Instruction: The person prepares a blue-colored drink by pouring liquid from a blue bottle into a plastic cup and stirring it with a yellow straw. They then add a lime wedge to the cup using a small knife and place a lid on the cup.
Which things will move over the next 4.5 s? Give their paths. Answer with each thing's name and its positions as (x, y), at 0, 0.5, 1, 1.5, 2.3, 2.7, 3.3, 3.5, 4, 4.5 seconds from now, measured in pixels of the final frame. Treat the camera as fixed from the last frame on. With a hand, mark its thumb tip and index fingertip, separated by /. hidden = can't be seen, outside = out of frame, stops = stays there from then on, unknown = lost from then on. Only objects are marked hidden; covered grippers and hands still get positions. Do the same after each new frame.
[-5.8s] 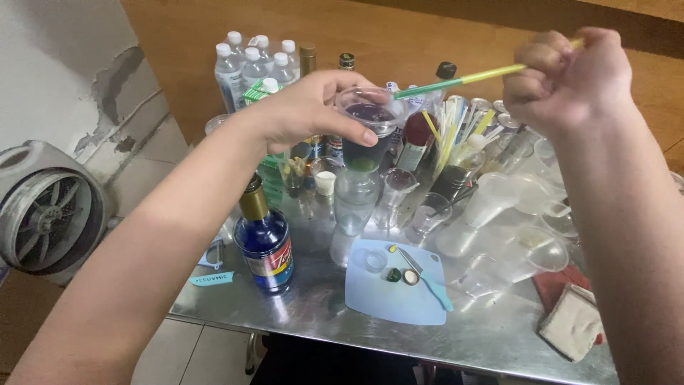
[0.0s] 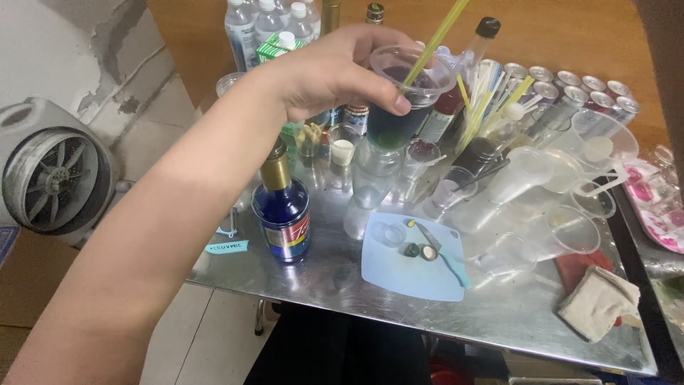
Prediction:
plastic cup of blue drink: (404, 102) (405, 97) (398, 85) (419, 56) (446, 41) (459, 32) (439, 51) (435, 51) (421, 52) (402, 49)
yellow straw: hidden hidden (568, 56) (496, 113) (464, 77) (479, 78) (467, 85) (465, 84) (452, 91) (461, 113)
left hand: (405, 110)/(430, 64) (406, 104)/(421, 50) (407, 87)/(426, 45) (448, 51)/(442, 17) (493, 30)/outside outside (523, 16)/outside (500, 23)/outside (473, 36)/(429, 1) (453, 36)/outside

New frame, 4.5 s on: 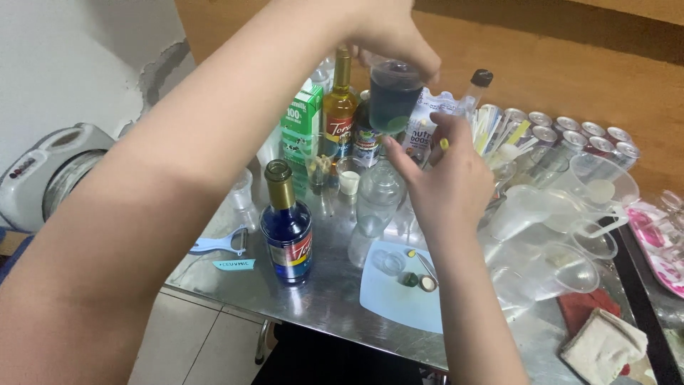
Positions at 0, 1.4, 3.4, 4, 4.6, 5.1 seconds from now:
plastic cup of blue drink: (394, 91) (329, 170) (323, 203) stops
yellow straw: (444, 144) (564, 247) hidden (416, 136) (484, 163) (527, 238)
blue Torani syrup bottle: (287, 235) (287, 235) (287, 235) (286, 229) (335, 248) (348, 252)
left hand: (434, 82)/(404, 47) (327, 178)/(344, 148) (280, 151)/(288, 137) (312, 255)/(278, 215) (333, 275)/(324, 221) (342, 282)/(335, 226)
right hand: (386, 141)/(435, 124) (532, 222)/(547, 210) unknown

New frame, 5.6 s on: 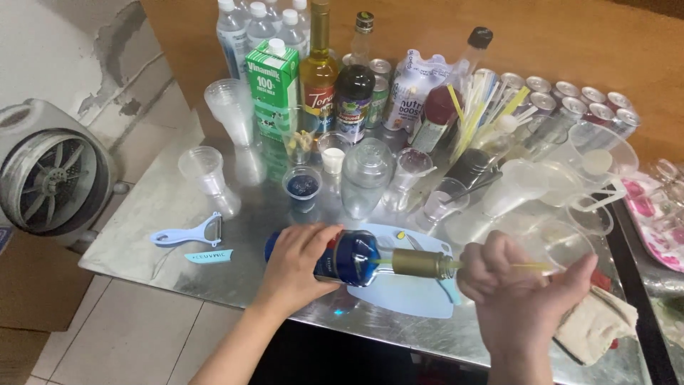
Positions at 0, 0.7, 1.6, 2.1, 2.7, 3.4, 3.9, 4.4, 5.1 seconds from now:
yellow straw: (462, 264) (470, 274) (422, 163) (364, 188) (339, 178) (313, 168) (319, 167) (352, 181) (471, 272)
blue Torani syrup bottle: (347, 257) (354, 261) (275, 215) (252, 215) stops
left hand: (342, 282)/(340, 228) (347, 282)/(348, 233) (298, 242)/(260, 197) (277, 258)/(201, 203) (243, 273)/(199, 233) (237, 272)/(199, 234) (237, 272)/(200, 234) (240, 274)/(198, 234) (277, 244)/(219, 186)
right hand: (587, 256)/(506, 281) (564, 266)/(535, 293) (499, 136)/(490, 167) (428, 183)/(399, 201) (392, 167)/(370, 189) (351, 149)/(339, 174) (353, 146)/(348, 174) (377, 165)/(372, 196) (518, 274)/(512, 308)

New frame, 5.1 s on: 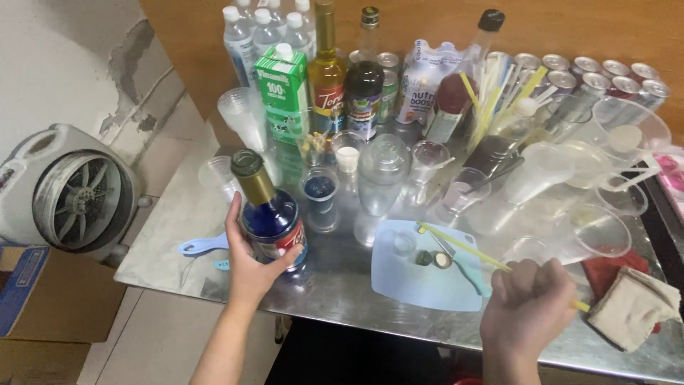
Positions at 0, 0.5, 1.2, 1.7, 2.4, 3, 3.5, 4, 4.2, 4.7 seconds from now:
yellow straw: (497, 264) (516, 277) (494, 257) (336, 60) (469, 163) (403, 81) (368, 98) (354, 111) (350, 116) (349, 120)
left hand: (298, 247)/(238, 195) (308, 244)/(272, 215) (308, 242)/(267, 209) (305, 242)/(265, 206) (303, 243)/(264, 204) (293, 259)/(231, 213) (256, 277)/(242, 261) (272, 295)/(251, 271) (262, 291)/(260, 275) (264, 295)/(264, 281)
right hand: (548, 263)/(544, 299) (575, 280)/(573, 318) (564, 252)/(532, 276) outside/(368, 44) (590, 117)/(533, 163) (453, 28)/(427, 71) (417, 39)/(392, 81) (383, 53)/(373, 93) (373, 59)/(365, 100) (358, 75)/(364, 98)

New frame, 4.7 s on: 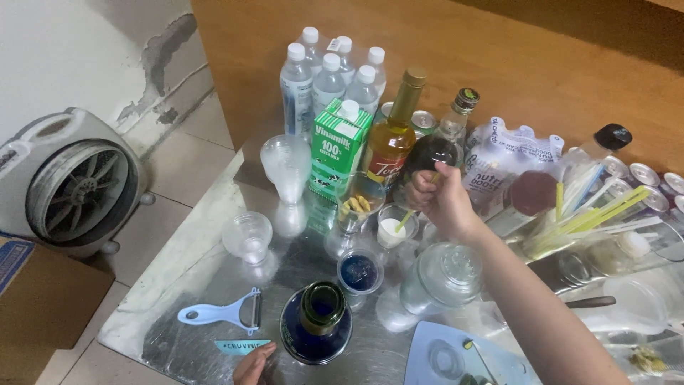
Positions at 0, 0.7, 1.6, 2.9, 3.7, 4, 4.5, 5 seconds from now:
plastic cup of blue drink: (360, 274) (360, 274) (358, 276) (354, 256) (352, 244) (354, 242) stops
yellow straw: (413, 211) (451, 206) (449, 210) (413, 222) (405, 222) stops
left hand: (262, 371)/(265, 353) (249, 358)/(250, 331) (330, 290)/(350, 240) (355, 289)/(367, 234) (356, 278)/(371, 221) (359, 274)/(372, 218) (359, 273)/(373, 216) (357, 272)/(373, 212)
right hand: (435, 163)/(437, 190) (517, 169)/(503, 198) (515, 178)/(503, 198) (486, 157)/(477, 188) (473, 142)/(458, 182) (469, 141)/(455, 182) (465, 139)/(452, 183) (461, 143)/(449, 186)

